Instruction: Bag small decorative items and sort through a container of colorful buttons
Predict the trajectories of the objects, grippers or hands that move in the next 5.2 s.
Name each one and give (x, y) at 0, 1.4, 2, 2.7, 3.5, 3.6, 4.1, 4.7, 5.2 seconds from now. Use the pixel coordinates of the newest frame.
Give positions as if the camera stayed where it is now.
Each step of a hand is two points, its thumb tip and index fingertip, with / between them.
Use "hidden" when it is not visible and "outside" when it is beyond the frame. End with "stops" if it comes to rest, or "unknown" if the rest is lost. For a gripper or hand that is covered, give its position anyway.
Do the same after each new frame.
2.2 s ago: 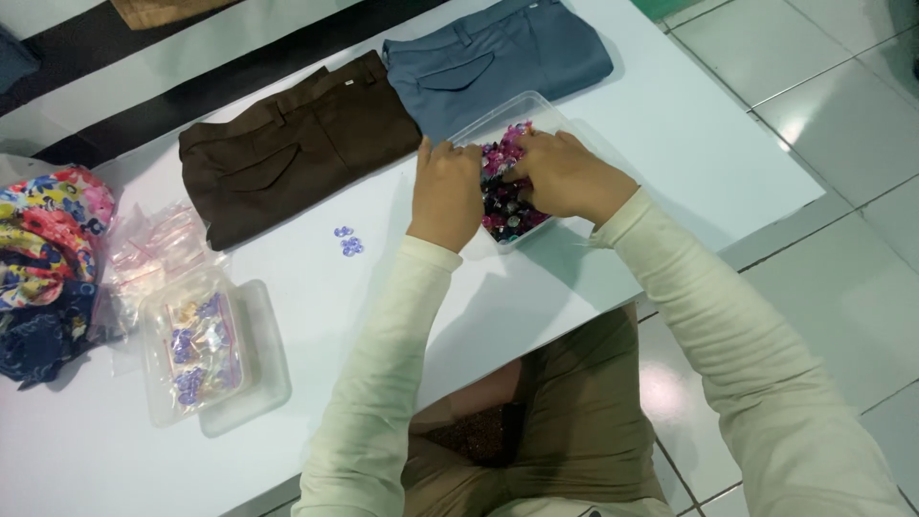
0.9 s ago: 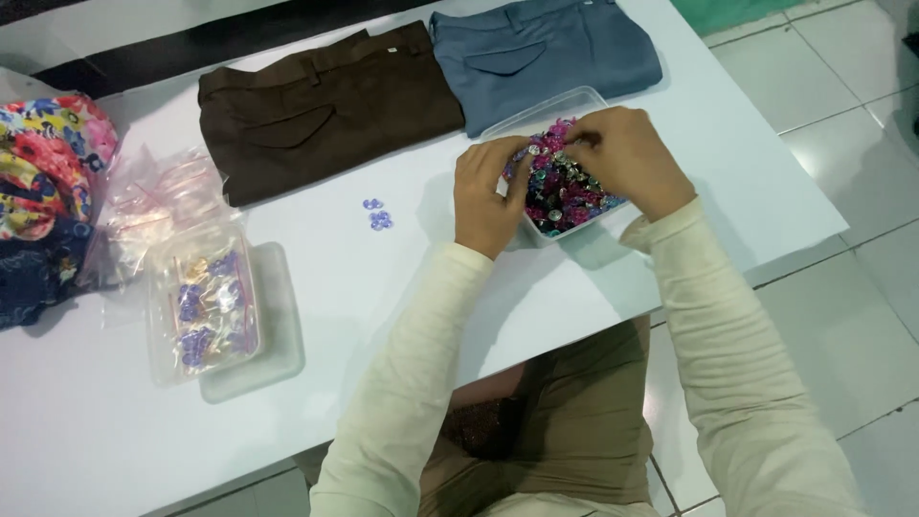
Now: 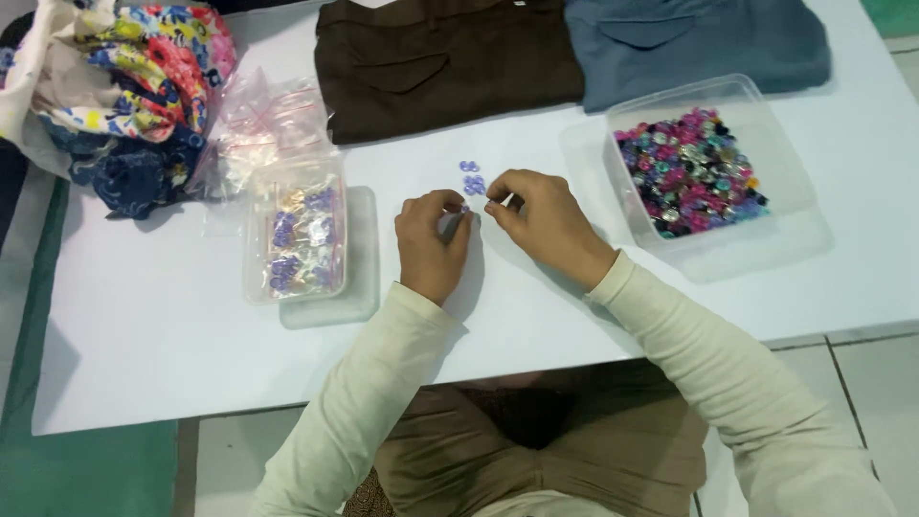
bunch of purple buttons: (472, 180) (472, 180) (474, 189) (476, 201) stops
left hand: (467, 217)/(464, 203) (457, 201)/(459, 197) (460, 202)/(464, 193) (455, 198)/(455, 168) (324, 135)/(316, 138) (281, 113)/(276, 111) (259, 131)/(255, 117) (267, 122)/(261, 123) (250, 83)/(243, 99)
right hand: (492, 209)/(487, 198) (488, 192)/(483, 188) (491, 191)/(483, 188) (497, 175)/(479, 162) (503, 197)/(495, 187) (504, 199)/(496, 188) (507, 198)/(498, 192) (507, 204)/(496, 197) (503, 204)/(493, 197)

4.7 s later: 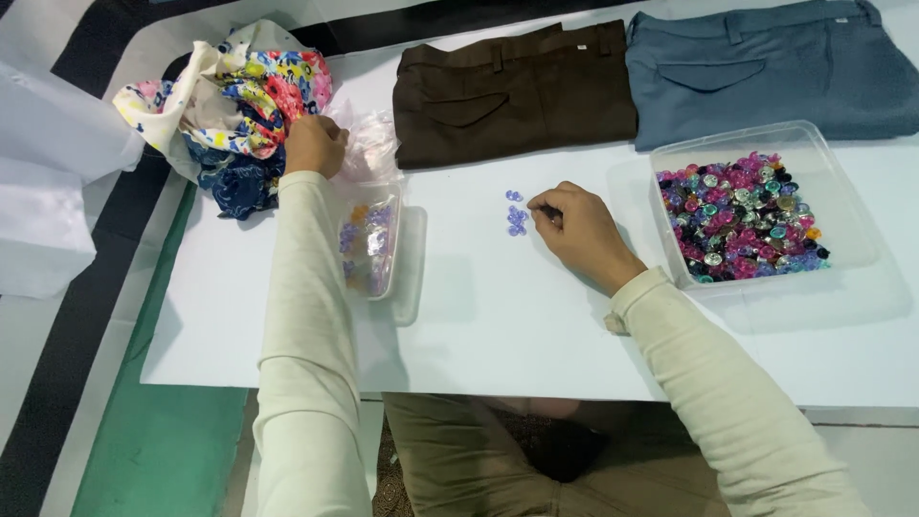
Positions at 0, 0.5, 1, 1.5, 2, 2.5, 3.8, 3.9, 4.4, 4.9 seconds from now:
small clear zip bag: hidden (334, 124) (516, 166) (533, 131) (518, 117) (506, 117) (503, 126) (502, 122) (502, 134) (486, 148)
left hand: (346, 135)/(342, 136) (334, 102)/(328, 115) (517, 130)/(512, 148) (493, 141)/(513, 142) (498, 139)/(501, 145) (518, 155)/(516, 153) (512, 151)/(513, 157) (511, 150)/(512, 158) (497, 155)/(491, 163) (485, 149)/(485, 159)
right hand: (541, 217)/(532, 211) (537, 217)/(529, 210) (559, 148)/(564, 138) (552, 121)/(555, 108) (546, 121)/(562, 89) (517, 141)/(514, 138) (529, 146)/(521, 143) (526, 147)/(521, 145) (524, 152)/(521, 153) (496, 164)/(507, 179)

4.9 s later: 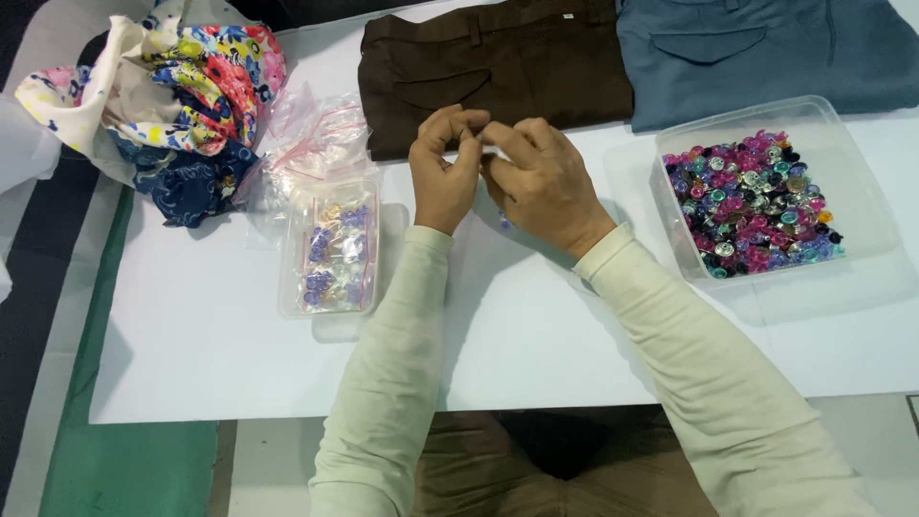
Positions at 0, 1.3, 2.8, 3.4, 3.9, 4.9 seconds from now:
small clear zip bag: (475, 141) (478, 163) (488, 160) (457, 146) (464, 153) (493, 162)
bunch of purple buttons: (504, 223) (504, 223) (504, 223) (504, 223) (504, 220) (486, 179)
left hand: (474, 142)/(475, 153) (495, 177)/(489, 134) (514, 167)/(496, 131) (480, 145)/(458, 123) (488, 153)/(469, 128) (522, 168)/(503, 131)
right hand: (488, 160)/(501, 176) (506, 173)/(482, 147) (508, 149)/(496, 135) (537, 205)/(486, 199) (519, 210)/(502, 205) (515, 144)/(508, 121)

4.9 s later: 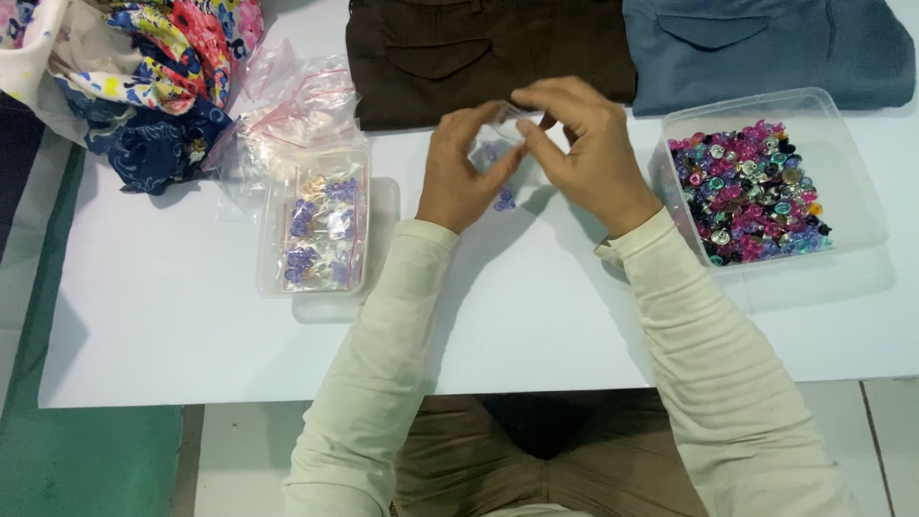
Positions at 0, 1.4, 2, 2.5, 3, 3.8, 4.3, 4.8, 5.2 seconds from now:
small clear zip bag: (492, 139) (501, 139) (459, 113) (486, 127) (507, 144) (537, 180) (539, 198) (508, 167) (506, 167)
bunch of purple buttons: (492, 155) (494, 150) (458, 127) (475, 139) (504, 151) (541, 196) (548, 214) (525, 177) (517, 180)
left hand: (522, 147)/(505, 106) (531, 147)/(509, 108) (480, 114)/(450, 82) (511, 136)/(488, 97) (534, 154)/(518, 111) (514, 173)/(523, 162) (516, 179)/(509, 183) (484, 164)/(474, 169) (486, 163)/(475, 162)
right hand: (520, 120)/(514, 95) (520, 124)/(517, 101) (495, 220)/(478, 197) (532, 128)/(526, 122) (558, 145)/(526, 138) (524, 154)/(534, 157) (519, 158)/(517, 154) (543, 168)/(535, 165) (525, 182)/(514, 181)

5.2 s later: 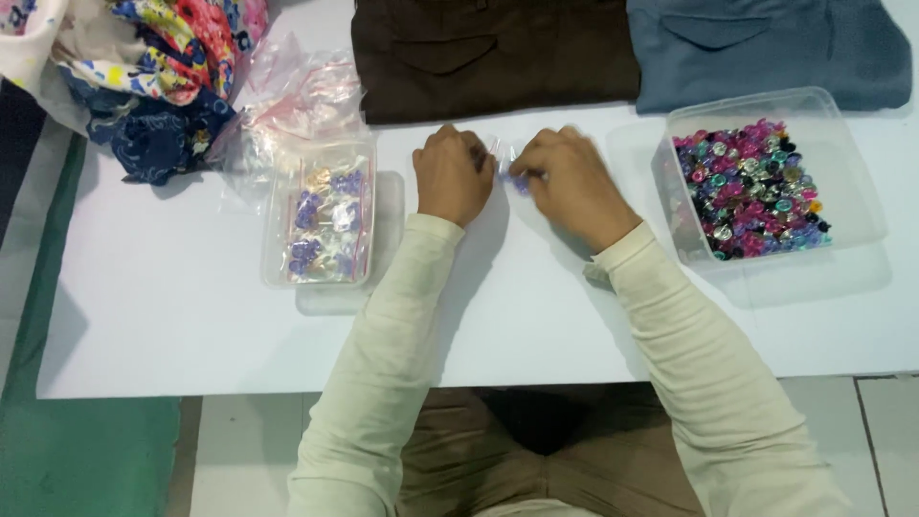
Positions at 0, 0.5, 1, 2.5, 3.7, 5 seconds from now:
small clear zip bag: (507, 164) (512, 153) (513, 199) (509, 203) (348, 170) (316, 198)
bunch of purple buttons: (518, 177) (522, 156) (510, 209) (509, 217) (364, 160) (323, 189)
left hand: (488, 159)/(476, 158) (488, 157)/(482, 161) (507, 175)/(510, 170) (508, 174)/(508, 144) (371, 177)/(346, 137) (300, 211)/(290, 164)
right hand: (527, 179)/(515, 177) (539, 168)/(531, 157) (526, 177)/(526, 168) (522, 175)/(519, 166) (436, 171)/(444, 169) (328, 202)/(323, 170)

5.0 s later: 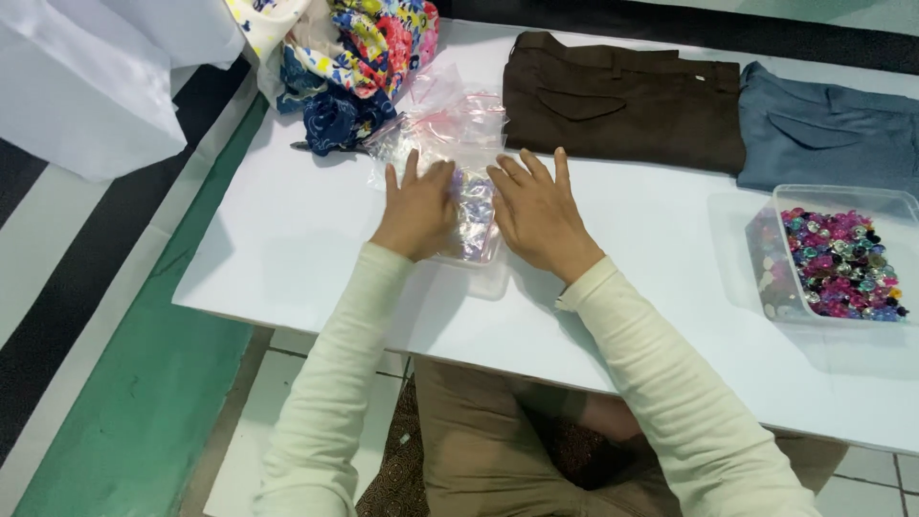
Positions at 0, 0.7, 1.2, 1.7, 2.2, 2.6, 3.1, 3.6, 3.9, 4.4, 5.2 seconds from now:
left hand: (452, 202)/(452, 164) (558, 318)/(563, 296) (588, 330)/(583, 284) (607, 342)/(592, 291) (687, 339)/(692, 282) (730, 264)/(721, 219) (722, 268)/(719, 226) (718, 265)/(715, 223) (720, 265)/(716, 223) (765, 247)/(799, 221) (809, 270)/(829, 266)
right hand: (495, 197)/(490, 173) (603, 218)/(608, 194) (594, 262)/(612, 214) (628, 358)/(641, 297) (709, 419)/(731, 357) (794, 391)/(826, 348) (906, 307)/(896, 301) (855, 257)/(840, 242) (891, 279)/(886, 256) (837, 293)/(817, 279) outside/(897, 275)

